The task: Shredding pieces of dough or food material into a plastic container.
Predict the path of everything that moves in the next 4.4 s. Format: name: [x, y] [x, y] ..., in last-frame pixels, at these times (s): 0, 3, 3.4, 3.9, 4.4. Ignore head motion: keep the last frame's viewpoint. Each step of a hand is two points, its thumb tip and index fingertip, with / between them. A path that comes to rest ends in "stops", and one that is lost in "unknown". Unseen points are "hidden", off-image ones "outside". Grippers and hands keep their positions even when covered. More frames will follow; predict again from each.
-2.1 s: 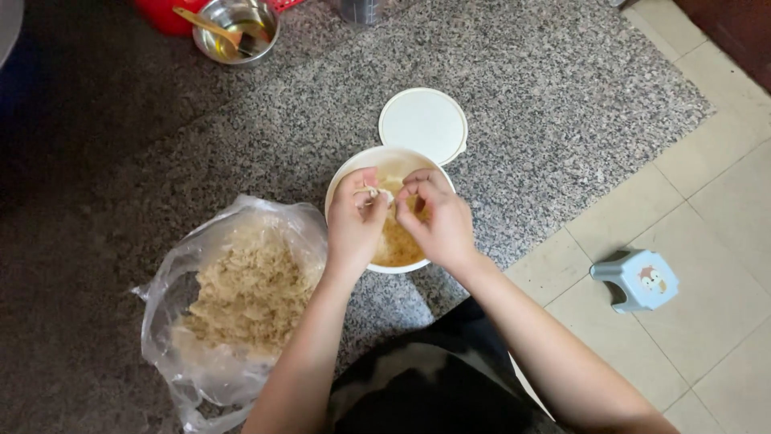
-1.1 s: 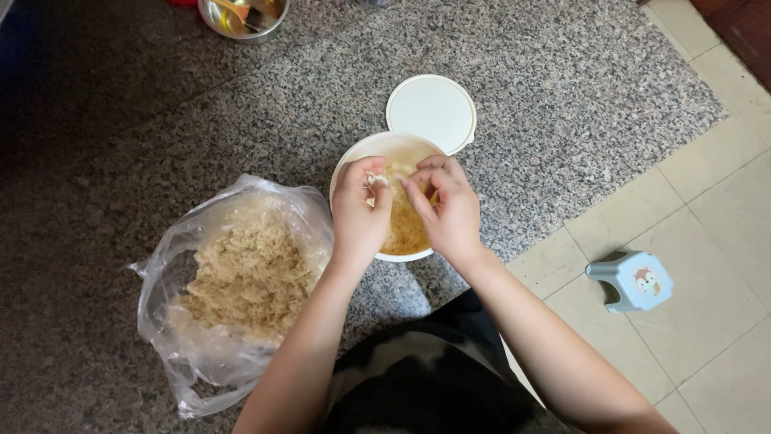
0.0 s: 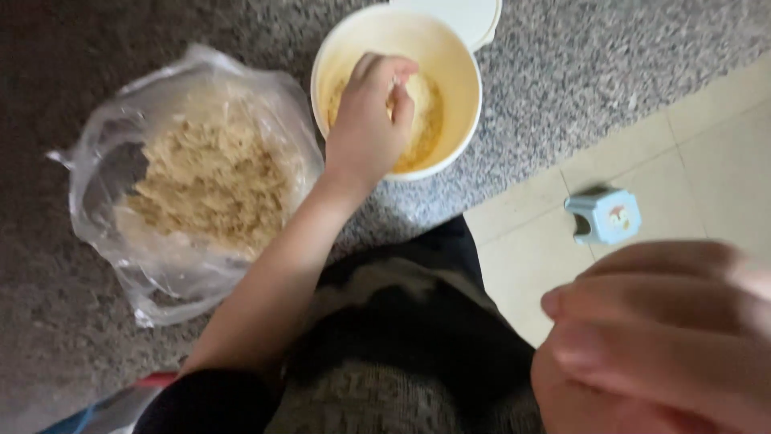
small pale clump of fibrous food: [396, 81] [412, 58] [420, 55] [422, 51] [423, 58]
left hand: [402, 93]/[412, 69] [422, 64]/[428, 34] [409, 57]/[411, 17] [407, 55]/[406, 19] [427, 64]/[420, 28]
right hand: [585, 326]/[581, 343] [539, 89]/[562, 51] [436, 62]/[435, 54] [459, 55]/[456, 59] [442, 62]/[443, 61]

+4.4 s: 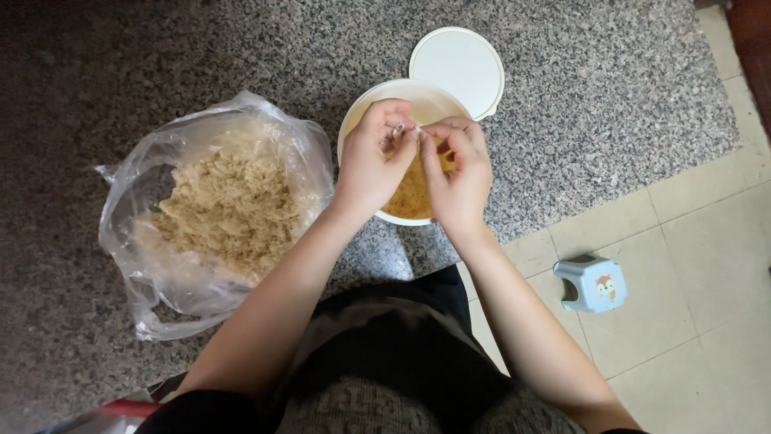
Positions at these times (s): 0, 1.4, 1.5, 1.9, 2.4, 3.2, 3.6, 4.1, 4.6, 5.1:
left hand: [412, 134]/[408, 107] [406, 131]/[406, 101] [409, 133]/[410, 103] [398, 130]/[405, 100] [403, 133]/[406, 102] [405, 133]/[405, 105] [397, 124]/[405, 101] [384, 135]/[392, 90] [403, 137]/[397, 95] [410, 137]/[398, 91]
right hand: [424, 135]/[424, 135] [431, 134]/[428, 124] [424, 133]/[426, 131] [426, 135]/[429, 127] [431, 130]/[428, 134] [447, 128]/[443, 124] [425, 133]/[429, 138] [405, 157]/[416, 139] [414, 140]/[424, 140] [422, 136]/[426, 135]

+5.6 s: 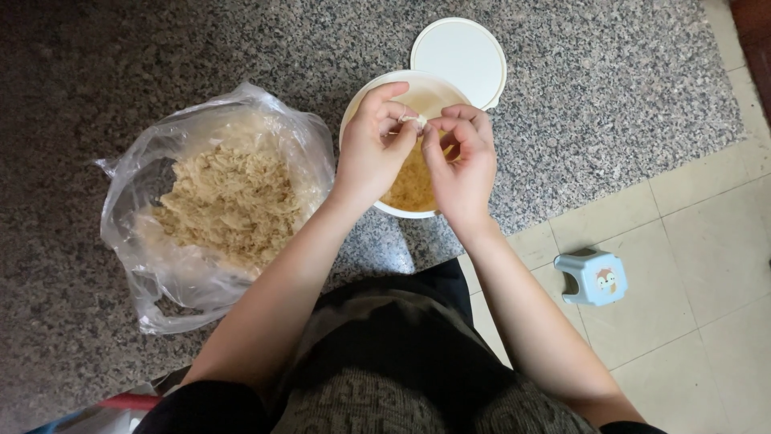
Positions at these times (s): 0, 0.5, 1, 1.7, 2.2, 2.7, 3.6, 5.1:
left hand: [414, 131]/[405, 89] [404, 120]/[414, 109] [419, 127]/[418, 122] [414, 125]/[416, 119] [414, 125]/[416, 121] [404, 131]/[415, 99] [410, 122]/[418, 112] [421, 127]/[419, 125]
right hand: [427, 133]/[427, 130] [439, 125]/[436, 126] [434, 125]/[432, 126] [442, 124]/[439, 111] [454, 121]/[446, 120] [422, 128]/[428, 118] [452, 117]/[445, 120] [431, 124]/[431, 124]

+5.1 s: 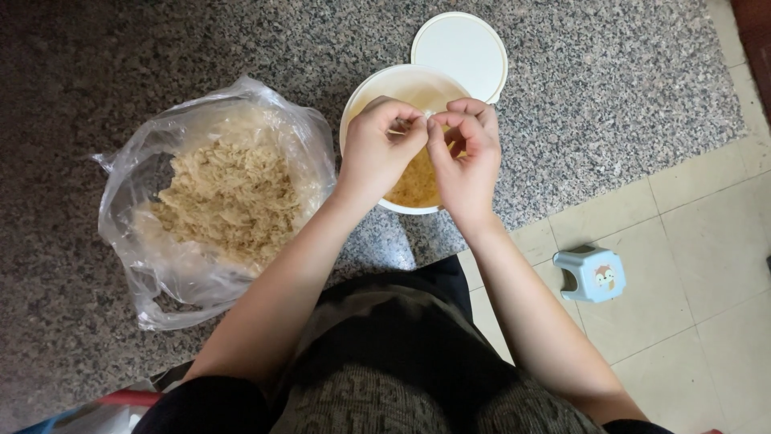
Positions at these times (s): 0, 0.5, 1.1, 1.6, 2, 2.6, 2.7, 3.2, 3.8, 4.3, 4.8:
small pale clump of fibrous food: [428, 115] [426, 115] [409, 117] [412, 115] [418, 116] [428, 121] [427, 118] [431, 117] [430, 115] [430, 117] [424, 114]
left hand: [423, 123]/[420, 121] [415, 120]/[414, 115] [396, 123]/[414, 93] [405, 122]/[414, 87] [405, 119]/[411, 86] [421, 127]/[423, 120] [422, 127]/[424, 121] [424, 119]/[424, 115] [422, 125]/[424, 118] [419, 126]/[421, 120] [415, 120]/[414, 114]
right hand: [433, 120]/[433, 120] [451, 117]/[447, 119] [451, 119]/[439, 112] [421, 124]/[427, 116] [434, 122]/[434, 122] [462, 114]/[457, 113] [457, 113]/[453, 114] [441, 117]/[434, 116] [432, 121]/[432, 118] [437, 122]/[436, 123] [463, 114]/[464, 112]

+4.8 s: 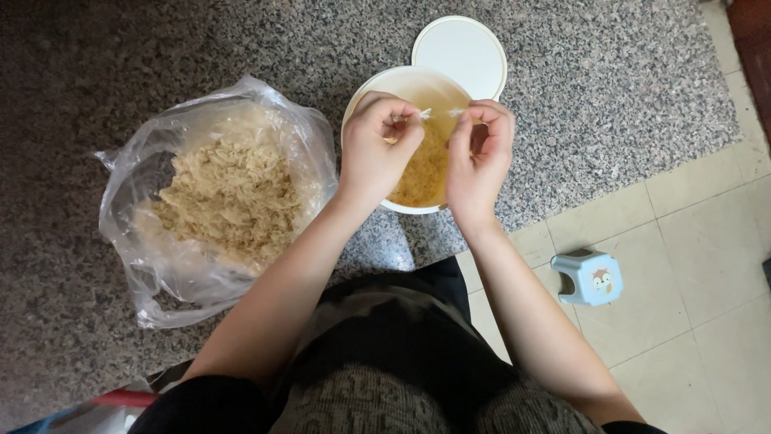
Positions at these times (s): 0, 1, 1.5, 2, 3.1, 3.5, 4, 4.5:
right hand: [463, 115]/[465, 113] [434, 124]/[432, 123] [441, 125]/[439, 126] [458, 117]/[451, 116] [442, 118]/[438, 119] [432, 122]/[430, 119] [430, 125]/[429, 123] [445, 120]/[441, 123]

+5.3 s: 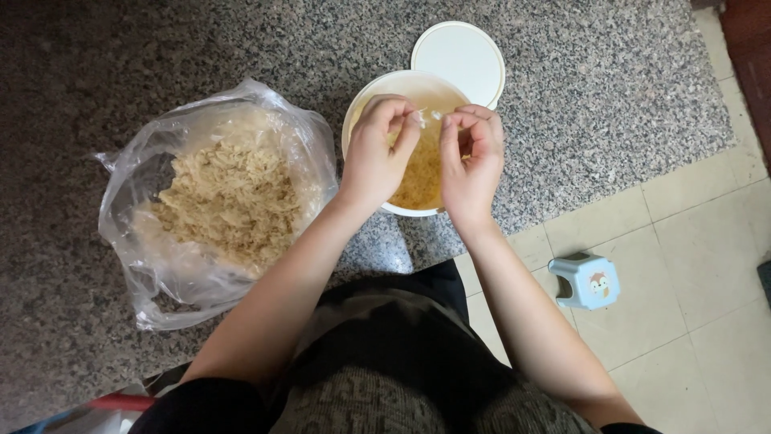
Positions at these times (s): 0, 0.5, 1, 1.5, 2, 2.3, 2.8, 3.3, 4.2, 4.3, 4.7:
left hand: [416, 116]/[412, 116] [424, 119]/[421, 119] [420, 119]/[419, 117] [422, 126]/[419, 126] [420, 129]/[415, 126] [410, 118]/[406, 116] [392, 122]/[413, 95] [383, 113]/[397, 71] [395, 108]/[393, 61] [394, 108]/[394, 60] [396, 127]/[410, 106]
right hand: [450, 117]/[446, 121] [432, 126]/[432, 123] [438, 123]/[433, 126] [435, 122]/[429, 126] [436, 123]/[431, 126] [458, 118]/[451, 120] [456, 124]/[447, 115] [437, 134]/[428, 116] [407, 141]/[406, 132] [423, 129]/[419, 127] [433, 128]/[440, 115]

